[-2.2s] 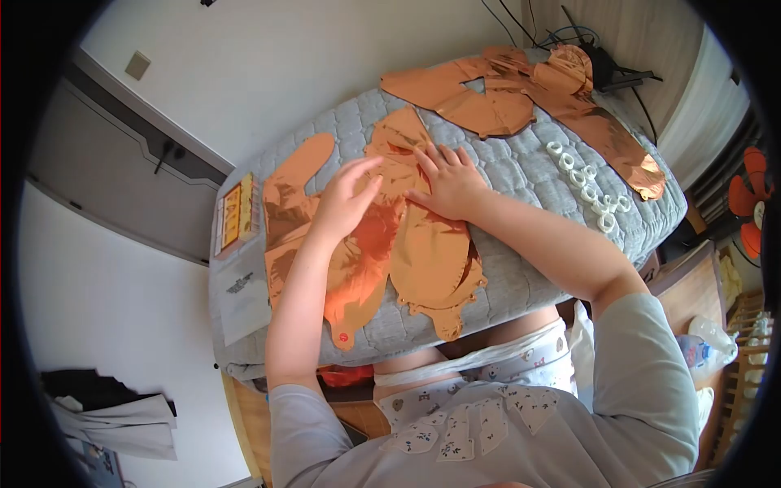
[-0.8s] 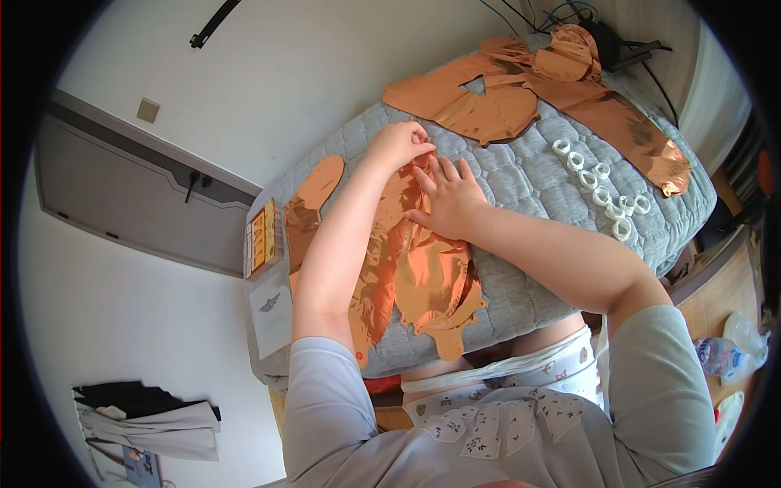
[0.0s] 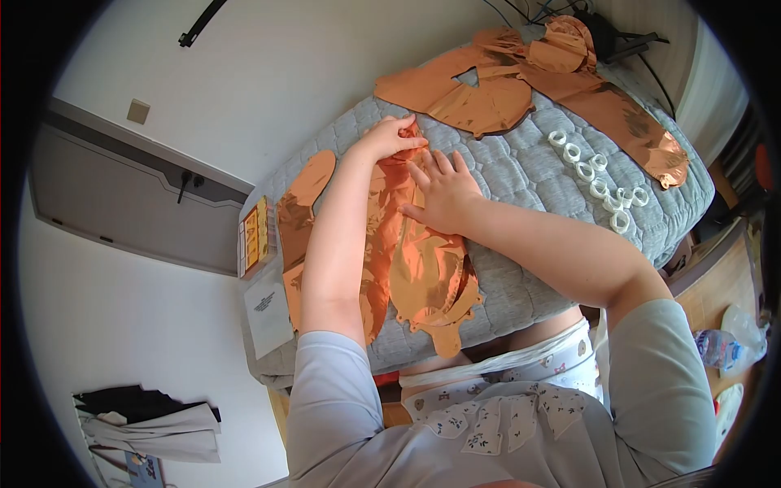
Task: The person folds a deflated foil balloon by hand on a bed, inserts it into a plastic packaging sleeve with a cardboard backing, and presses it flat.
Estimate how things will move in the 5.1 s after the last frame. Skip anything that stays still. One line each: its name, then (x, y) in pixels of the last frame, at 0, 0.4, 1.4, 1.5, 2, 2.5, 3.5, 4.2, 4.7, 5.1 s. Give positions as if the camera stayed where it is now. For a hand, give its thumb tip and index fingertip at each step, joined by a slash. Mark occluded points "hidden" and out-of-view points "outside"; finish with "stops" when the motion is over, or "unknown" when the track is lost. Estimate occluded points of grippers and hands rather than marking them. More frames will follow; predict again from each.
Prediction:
rose gold foil letter A balloon: (406, 234) (401, 241) (398, 243) (397, 244) (398, 251) (399, 250) (396, 236) (400, 239) (399, 243) (400, 246)
left hand: (424, 144)/(410, 115) (400, 122)/(401, 110) (458, 278)/(470, 257) (460, 289)/(478, 264) (376, 318)/(392, 304) (389, 310)/(393, 303) (435, 300)/(418, 248) (438, 300)/(412, 216) (436, 306)/(400, 238) (342, 330)/(325, 324)

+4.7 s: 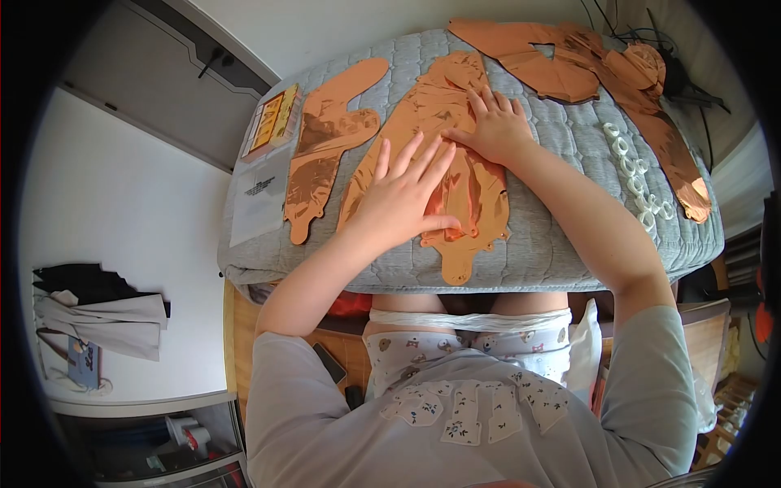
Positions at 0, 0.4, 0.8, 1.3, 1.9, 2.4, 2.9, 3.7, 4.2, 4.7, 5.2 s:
rose gold foil letter A balloon: (437, 156) (436, 160) (436, 156) (457, 150) (465, 162) (467, 162) (466, 165) (461, 168) (459, 154) stops
left hand: (456, 231)/(448, 146) (345, 227)/(326, 217) (348, 203)/(335, 181) (474, 206)/(495, 158) (442, 147)/(428, 100) (446, 156)/(432, 106) (448, 158)/(437, 103) (443, 157)/(441, 106) (445, 148)/(440, 106) (423, 115)/(424, 94) (424, 112)/(416, 73)
right hand: (446, 134)/(474, 88) (445, 134)/(473, 89) (443, 135)/(474, 89) (477, 120)/(472, 88) (476, 121)/(472, 89) (471, 118)/(475, 93) (472, 118)/(476, 106) (435, 178)/(423, 170) (438, 221)/(421, 195) (441, 225)/(421, 193) (443, 228)/(421, 194)

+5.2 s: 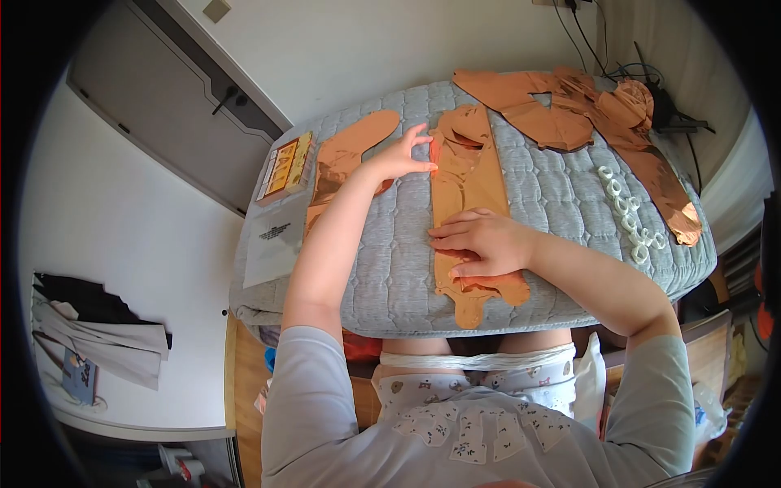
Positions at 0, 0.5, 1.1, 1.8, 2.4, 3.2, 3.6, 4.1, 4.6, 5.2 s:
rose gold foil letter A balloon: (470, 203) (476, 206) (475, 218) (474, 215) (466, 208) (465, 211) (469, 211) stops
left hand: (435, 166)/(426, 127) (464, 201)/(458, 161) (466, 209)/(465, 167) (473, 238)/(466, 174) (471, 240)/(464, 172) (474, 230)/(466, 172) (473, 231)/(465, 171) (474, 233)/(466, 173) (474, 232)/(466, 172) (471, 234)/(478, 182)
right hand: (456, 276)/(435, 245) (459, 281)/(431, 240) (490, 187)/(486, 177) (527, 243)/(504, 227) (479, 259)/(459, 240) (471, 262)/(465, 247) (488, 241)/(484, 231) (485, 261)/(478, 192) (498, 286)/(477, 196) (527, 245)/(507, 239)

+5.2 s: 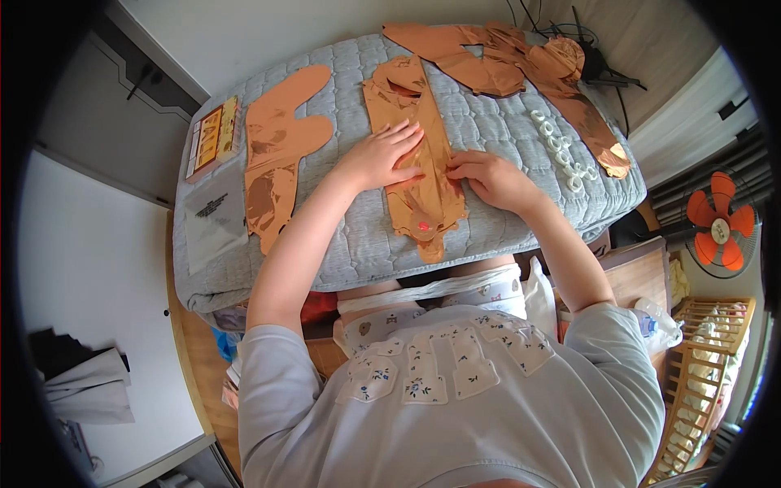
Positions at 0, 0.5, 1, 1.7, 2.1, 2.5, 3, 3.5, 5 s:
rose gold foil letter A balloon: (417, 156) (420, 189) (420, 189) (418, 193) (418, 193) (416, 175) (411, 156) (421, 193) (421, 192)
left hand: (418, 175)/(421, 126) (423, 216)/(427, 165) (412, 282)/(425, 209) (404, 248)/(425, 233) (397, 250)/(425, 232) (407, 231)/(413, 223) (410, 207)/(397, 186) (398, 253)/(417, 221) (404, 243)/(420, 226)
right hand: (474, 180)/(455, 175) (466, 243)/(441, 219) (465, 239)/(442, 225) (462, 238)/(445, 221) (454, 242)/(439, 226) (446, 220)/(444, 210) (437, 185)/(442, 189) (456, 243)/(442, 224) (455, 253)/(436, 241)

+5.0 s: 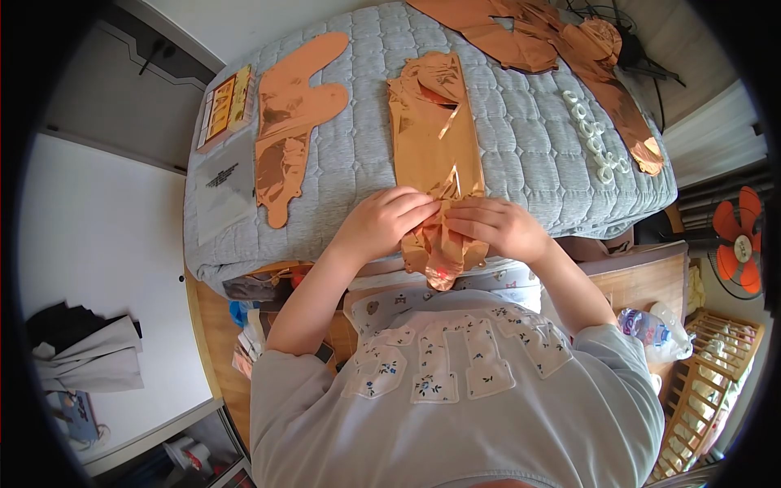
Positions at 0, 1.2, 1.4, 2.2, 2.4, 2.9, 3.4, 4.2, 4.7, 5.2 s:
rose gold foil letter A balloon: (438, 168) (435, 137) stops
left hand: (417, 222)/(435, 205) (423, 220)/(415, 194) (426, 220)/(421, 203) (415, 193)/(394, 160) (408, 187)/(388, 167) (443, 235)/(438, 195) (443, 238)/(439, 194) (450, 238)/(450, 201) (448, 244)/(442, 202) (438, 246)/(432, 205)
right hand: (471, 238)/(451, 224) (457, 192)/(453, 189) (457, 189)/(451, 186) (451, 176)/(452, 172) (450, 174)/(450, 171) (450, 176)/(452, 174) (475, 186)/(469, 167) (489, 207)/(482, 193) (461, 240)/(456, 205) (483, 232)/(469, 205)

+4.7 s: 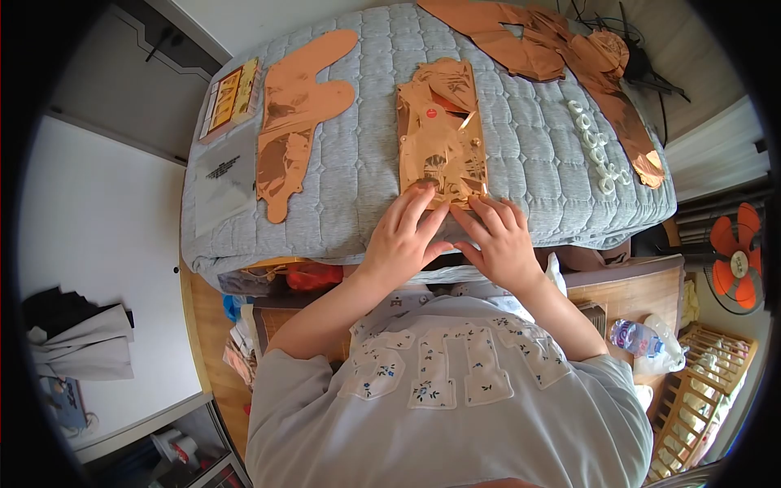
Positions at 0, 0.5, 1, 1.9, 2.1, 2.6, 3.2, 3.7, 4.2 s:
rose gold foil letter A balloon: (441, 137) (441, 137) (440, 137) (442, 160) stops
left hand: (448, 247)/(444, 205) (438, 248)/(434, 207) (415, 225)/(419, 188) (417, 253)/(428, 182) (416, 258)/(429, 190) (403, 226)/(427, 182) (407, 216)/(427, 175) (410, 215)/(428, 172) (414, 210)/(429, 173)
right hand: (461, 244)/(458, 209) (483, 237)/(471, 209) (489, 222)/(484, 199) (481, 239)/(477, 170) (485, 232)/(476, 183) (483, 221)/(470, 180) (474, 217)/(463, 175) (475, 210)/(464, 170) (473, 203)/(464, 173)

